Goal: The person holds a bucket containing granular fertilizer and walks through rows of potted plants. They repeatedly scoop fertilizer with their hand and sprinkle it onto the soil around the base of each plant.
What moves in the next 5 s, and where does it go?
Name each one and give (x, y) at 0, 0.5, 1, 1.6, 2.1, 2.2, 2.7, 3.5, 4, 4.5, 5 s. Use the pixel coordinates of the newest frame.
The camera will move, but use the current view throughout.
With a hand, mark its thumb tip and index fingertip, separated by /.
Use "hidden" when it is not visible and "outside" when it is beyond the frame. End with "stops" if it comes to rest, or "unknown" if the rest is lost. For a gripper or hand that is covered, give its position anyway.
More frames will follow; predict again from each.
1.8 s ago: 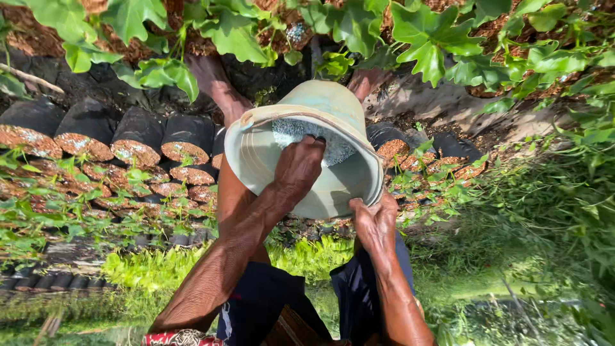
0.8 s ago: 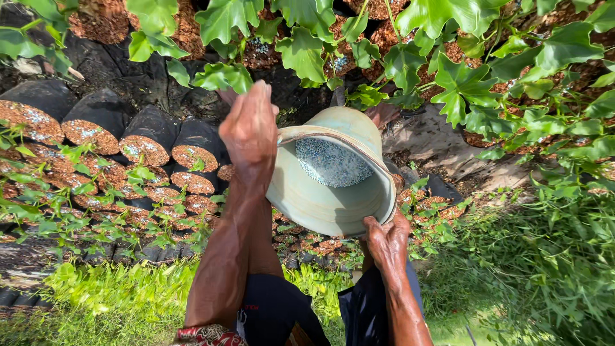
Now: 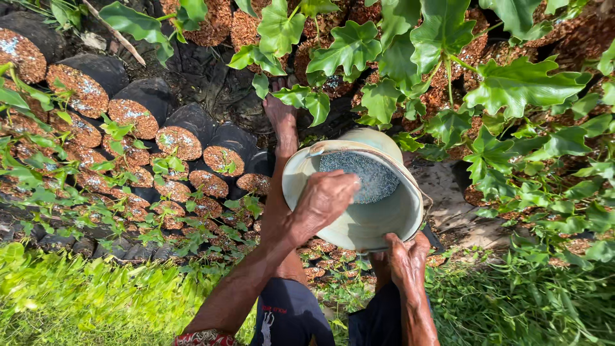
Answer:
left hand: (353, 185)/(349, 191) (205, 25)/(199, 38) (334, 182)/(335, 187) (355, 184)/(355, 178) (267, 59)/(274, 74) (274, 67)/(278, 74) (356, 189)/(351, 200) outside (352, 183)/(357, 182) (371, 193)/(369, 190) (328, 31)/(331, 48)

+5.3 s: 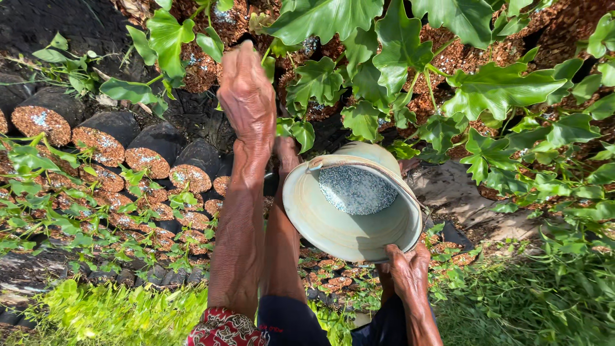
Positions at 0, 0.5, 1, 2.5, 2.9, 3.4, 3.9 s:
pale green plastic bucket of fertilizer: (353, 204) (349, 200) (348, 196) (344, 193) (346, 192) (357, 201) (353, 221)
withered yellow leaf with stem: hidden hidden hidden hidden (271, 15) (81, 126) (42, 64)
left hand: (260, 56)/(259, 51) (262, 42)/(267, 54) (261, 23)/(269, 29) outside (245, 16)/(254, 3) (50, 144)/(21, 147) (259, 273)/(257, 260)
right hand: (388, 253)/(391, 255) (385, 246)/(389, 250) (380, 243)/(383, 243) (377, 241)/(380, 244) (379, 241)/(381, 244) (391, 259)/(396, 261) (398, 297)/(408, 280)

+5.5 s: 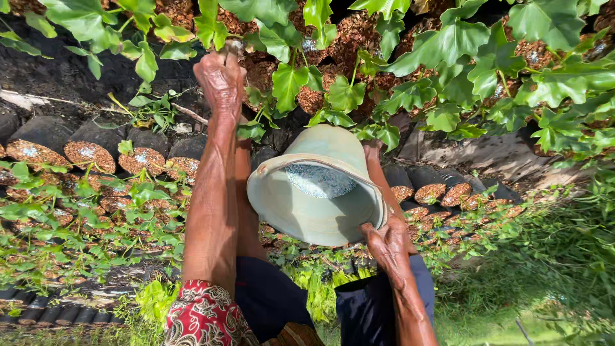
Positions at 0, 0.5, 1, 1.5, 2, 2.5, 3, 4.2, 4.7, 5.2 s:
pale green plastic bucket of fertilizer: (318, 187) (346, 181) (327, 189) (303, 178) (305, 175) (300, 172) (297, 168) stops
left hand: (227, 53)/(237, 73) (328, 186)/(322, 182) (331, 189)/(333, 190) (164, 18)/(184, 30) (253, 155)/(256, 152) (307, 174)/(311, 177) outside (250, 154)/(255, 163) outside (264, 166)/(265, 161)
right hand: (366, 231)/(378, 233) (407, 225)/(407, 156) (376, 231)/(390, 168) (345, 218)/(361, 170) (346, 218)/(353, 187) (348, 212)/(349, 210) (340, 206)/(340, 199) (341, 200)/(343, 196) (337, 204)/(341, 208) (339, 204)/(345, 201)

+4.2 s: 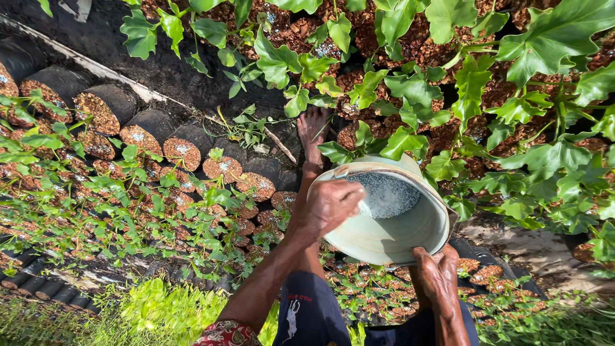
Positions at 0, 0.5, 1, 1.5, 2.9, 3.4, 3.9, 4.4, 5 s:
pale green plastic bucket of fertilizer: (381, 211) (378, 213) (376, 210) (380, 211) (383, 216) (421, 217) (418, 210) (403, 207) (393, 213)
left hand: (359, 193)/(358, 201) (187, 34)/(211, 20) (359, 205)/(360, 201) (382, 218)/(382, 224) (400, 193)/(404, 191) (375, 222)/(379, 226) (370, 57)/(371, 55) (372, 141)/(373, 138) (398, 227)/(398, 226)
right hand: (418, 254)/(418, 250) (411, 257)/(413, 261) (414, 257)/(416, 255) (421, 262)/(439, 220) (419, 269)/(430, 259) (457, 266)/(481, 220) (454, 258)/(478, 212) (444, 241)/(440, 229) (416, 262)/(415, 257)

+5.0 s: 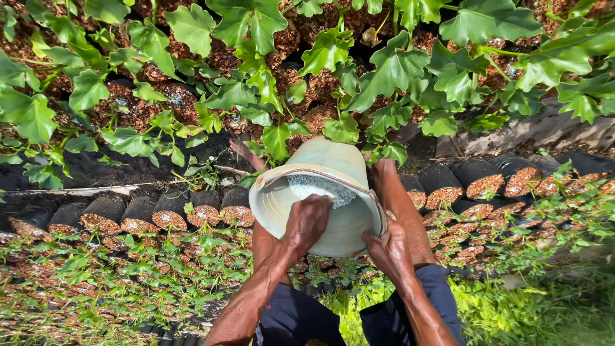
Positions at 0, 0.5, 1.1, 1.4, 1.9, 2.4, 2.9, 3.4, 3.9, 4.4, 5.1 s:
pale green plastic bucket of fertilizer: (318, 198) (321, 199) (325, 196) (331, 197) (341, 195) (345, 193) (332, 192) (337, 190) (345, 191) (332, 192) (344, 185)
left hand: (324, 210)/(326, 209) (201, 64)/(203, 64) (310, 207)/(315, 207) (326, 203)/(329, 206) (290, 89)/(292, 88) (295, 177)/(297, 172) (334, 198)/(335, 204) (295, 41)/(301, 55) (303, 139)/(298, 135) (328, 190)/(335, 191) outside
right hand: (359, 233)/(359, 227) (370, 239)/(369, 205) (370, 239)/(364, 204) (377, 240)/(375, 200) (388, 239)/(391, 194) (390, 238)/(392, 193) (382, 235)/(381, 197) (385, 237)/(386, 194) (386, 236)/(388, 193) (381, 231)/(382, 191) (393, 229)/(396, 183)

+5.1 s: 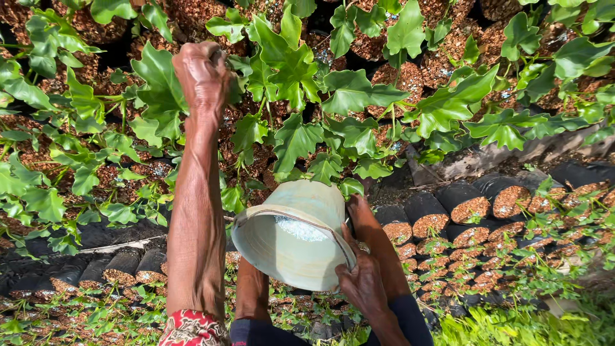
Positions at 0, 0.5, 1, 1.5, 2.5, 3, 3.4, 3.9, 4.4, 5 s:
left hand: (219, 50)/(226, 57) (268, 234)/(270, 233) (302, 241)/(309, 243) (184, 37)/(201, 55) (294, 226)/(299, 229) (304, 234)/(305, 228) (258, 142)/(258, 131) outside (133, 43)/(146, 41) (305, 223)/(310, 221)
right hand: (344, 272)/(342, 228) (342, 270)/(344, 228) (338, 276)/(338, 239) (340, 270)/(337, 227) (334, 272)/(333, 227) (345, 263)/(345, 219) (344, 261)/(350, 217) (355, 259)/(352, 215) (363, 193)/(332, 187) (330, 267)/(331, 224)

